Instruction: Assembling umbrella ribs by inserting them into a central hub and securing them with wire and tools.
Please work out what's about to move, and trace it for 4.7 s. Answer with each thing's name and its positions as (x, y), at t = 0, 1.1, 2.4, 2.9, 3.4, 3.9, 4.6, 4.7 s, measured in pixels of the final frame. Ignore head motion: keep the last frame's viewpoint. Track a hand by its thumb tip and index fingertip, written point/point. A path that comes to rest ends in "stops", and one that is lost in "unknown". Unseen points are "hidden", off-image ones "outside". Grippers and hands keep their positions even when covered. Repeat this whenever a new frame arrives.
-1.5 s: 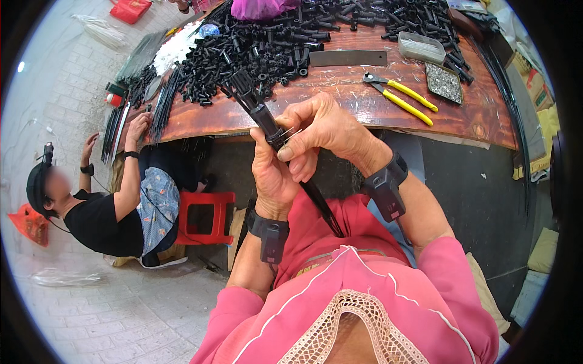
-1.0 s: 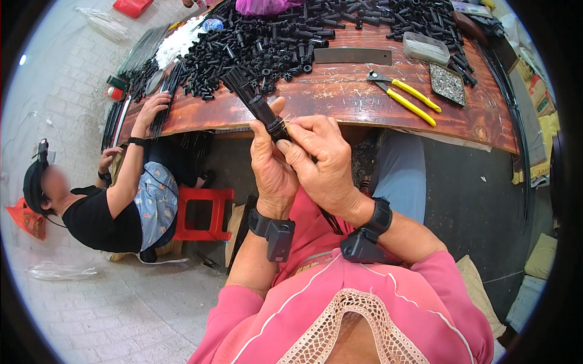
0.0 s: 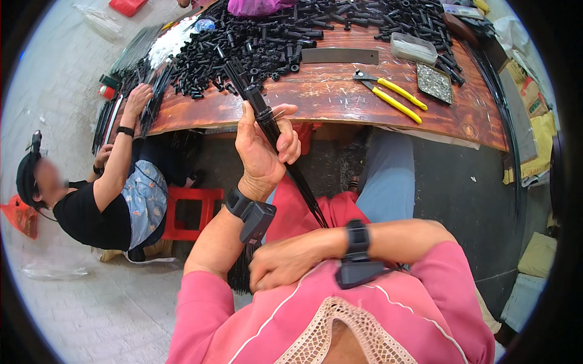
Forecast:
black umbrella rib bundle with hub: (274, 138) (280, 141) (268, 143) (279, 142) (283, 140) (288, 138) (276, 141) (272, 140)
left hand: (240, 104)/(297, 106) (241, 101)/(296, 127) (228, 111)/(291, 117) (241, 111)/(294, 107) (246, 109)/(303, 110) (251, 107)/(295, 109) (235, 113)/(281, 135) (233, 114)/(280, 134)
right hand: (262, 291)/(271, 285) (233, 335)/(224, 346) (255, 306)/(274, 295) (285, 141)/(287, 114) (298, 123)/(297, 139) (302, 125)/(304, 123) (381, 130)/(388, 87) (382, 129)/(384, 91)

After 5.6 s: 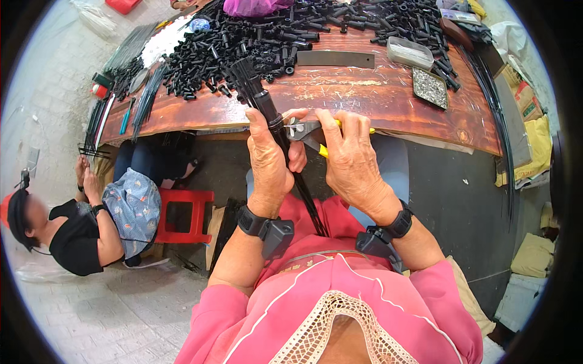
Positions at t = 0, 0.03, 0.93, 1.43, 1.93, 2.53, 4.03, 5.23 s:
black umbrella rib bundle with hub: (282, 143) (282, 143) (296, 143) (297, 145) (315, 141) (305, 141) (292, 148) (281, 145)
yellow-handled end-cutting pliers: (328, 136) (328, 136) (356, 136) (352, 141) (379, 138) (366, 158) (350, 126) (334, 136)
left hand: (243, 112)/(305, 115) (243, 111)/(305, 114) (318, 137)/(323, 123) (326, 142)/(323, 126) (348, 147)/(336, 124) (265, 128)/(341, 133) (253, 113)/(321, 115) (242, 125)/(298, 101)
right hand: (335, 150)/(322, 113) (335, 148)/(323, 111) (364, 146)/(364, 117) (369, 157)/(356, 117) (390, 154)/(383, 112) (376, 181)/(371, 150) (364, 127)/(366, 119) (351, 144)/(337, 116)

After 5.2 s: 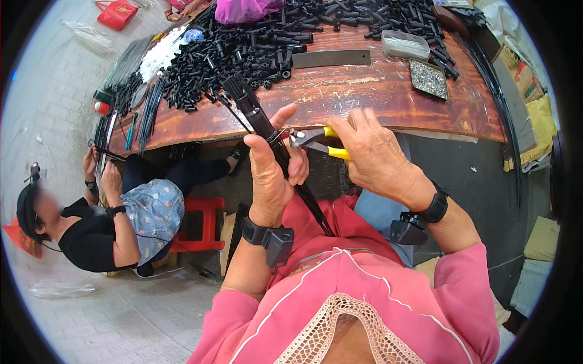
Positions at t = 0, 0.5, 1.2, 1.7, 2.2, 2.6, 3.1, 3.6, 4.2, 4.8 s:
black umbrella rib bundle with hub: (281, 155) (285, 154) (285, 156) (276, 156) (276, 154) (278, 153) (286, 155) (292, 165) (289, 162) (296, 166)
yellow-handled end-cutting pliers: (333, 142) (307, 121) (293, 141) (323, 135) (324, 132) (330, 132) (359, 155) (359, 159) (358, 181) (368, 179)
left hand: (240, 140)/(295, 109) (246, 139)/(290, 106) (256, 126)/(288, 107) (246, 133)/(288, 112) (249, 131)/(296, 116) (252, 130)/(295, 116) (293, 158)/(287, 108) (312, 170)/(311, 124) (307, 165)/(313, 131) (315, 179)/(322, 127)
right hand: (352, 147)/(336, 120) (298, 155)/(292, 144) (297, 164)/(299, 156) (344, 144)/(326, 112) (345, 139)/(330, 106) (349, 132)/(342, 115) (383, 206)/(359, 183) (363, 189)/(356, 161) (379, 234)/(361, 211) (391, 225)/(379, 222)

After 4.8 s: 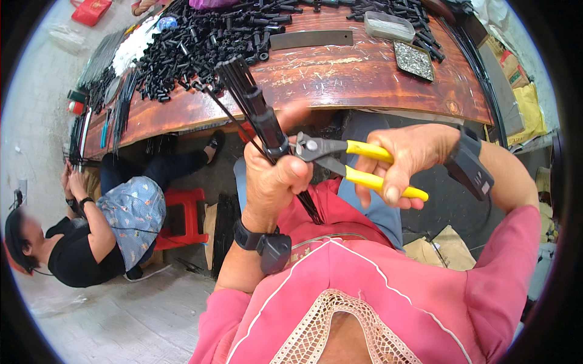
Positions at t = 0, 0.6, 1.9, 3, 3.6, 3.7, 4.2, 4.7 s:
black umbrella rib bundle with hub: (278, 152) (275, 153) (263, 138) (262, 132) (261, 138) (262, 142) stops
yellow-handled end-cutting pliers: (357, 162) (346, 141) (344, 108) (420, 39) (430, 53) (418, 54) (301, 92) (268, 94)
left hand: (301, 164)/(304, 109) (227, 138)/(308, 117) (215, 114)/(284, 98) (223, 109)/(284, 106) (214, 118)/(284, 108) (213, 119)/(285, 110) (217, 119)/(285, 102) (219, 120)/(273, 109)
right hand: (386, 210)/(370, 207) (378, 186)/(380, 181) (350, 117)/(362, 103) (418, 55)/(415, 49) (396, 72)/(392, 51) (380, 83)/(377, 54) (292, 120)/(286, 85) (278, 124)/(263, 77)

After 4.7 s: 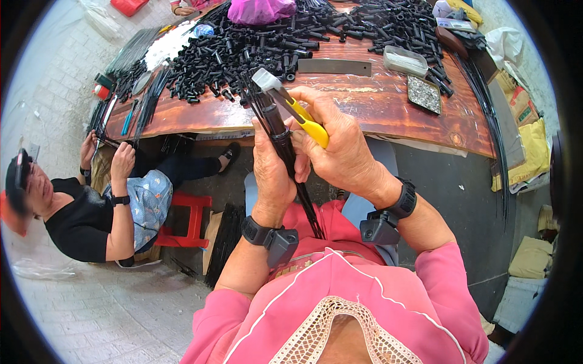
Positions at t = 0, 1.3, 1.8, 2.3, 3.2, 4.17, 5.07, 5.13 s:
yellow-handled end-cutting pliers: (295, 109) (300, 138) (337, 111) (339, 107) (338, 113) (332, 122) (330, 148) (329, 145)
left hand: (250, 125)/(297, 123) (246, 129)/(283, 120) (245, 128)/(294, 119) (247, 127)/(300, 121) (249, 126)/(300, 122) (235, 132)/(300, 119) (240, 131)/(308, 127) (240, 129)/(308, 125)
right hand: (300, 136)/(293, 95) (301, 139)/(301, 111) (297, 131)/(303, 112) (299, 129)/(306, 108) (302, 130)/(307, 111) (317, 149)/(323, 136) (353, 156)/(346, 137) (352, 154)/(342, 133)

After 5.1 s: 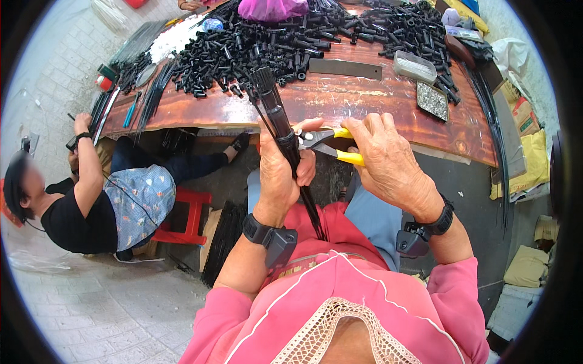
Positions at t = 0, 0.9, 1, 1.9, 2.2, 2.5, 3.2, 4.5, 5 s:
black umbrella rib bundle with hub: (291, 155) (293, 154) (293, 153) (286, 151) (280, 147) (272, 160) (152, 164) (324, 124) (323, 110)
yellow-handled end-cutting pliers: (340, 145) (343, 144) (343, 144) (342, 130) (382, 99) (411, 103) stops
left hand: (253, 124)/(320, 124) (259, 125)/(322, 125) (261, 124)/(321, 124) (251, 117)/(313, 115) (239, 116)/(300, 103) (244, 111)/(270, 104) (72, 144)/(85, 107) (334, 87)/(314, 53) (281, 34)/(310, 58)
right hand: (363, 155)/(354, 133) (363, 148)/(364, 133) (362, 149)/(363, 136) (354, 132)/(357, 121) (375, 114)/(392, 104) (359, 152)/(364, 152) (308, 220)/(302, 212) (335, 65)/(328, 62) (315, 52)/(318, 58)

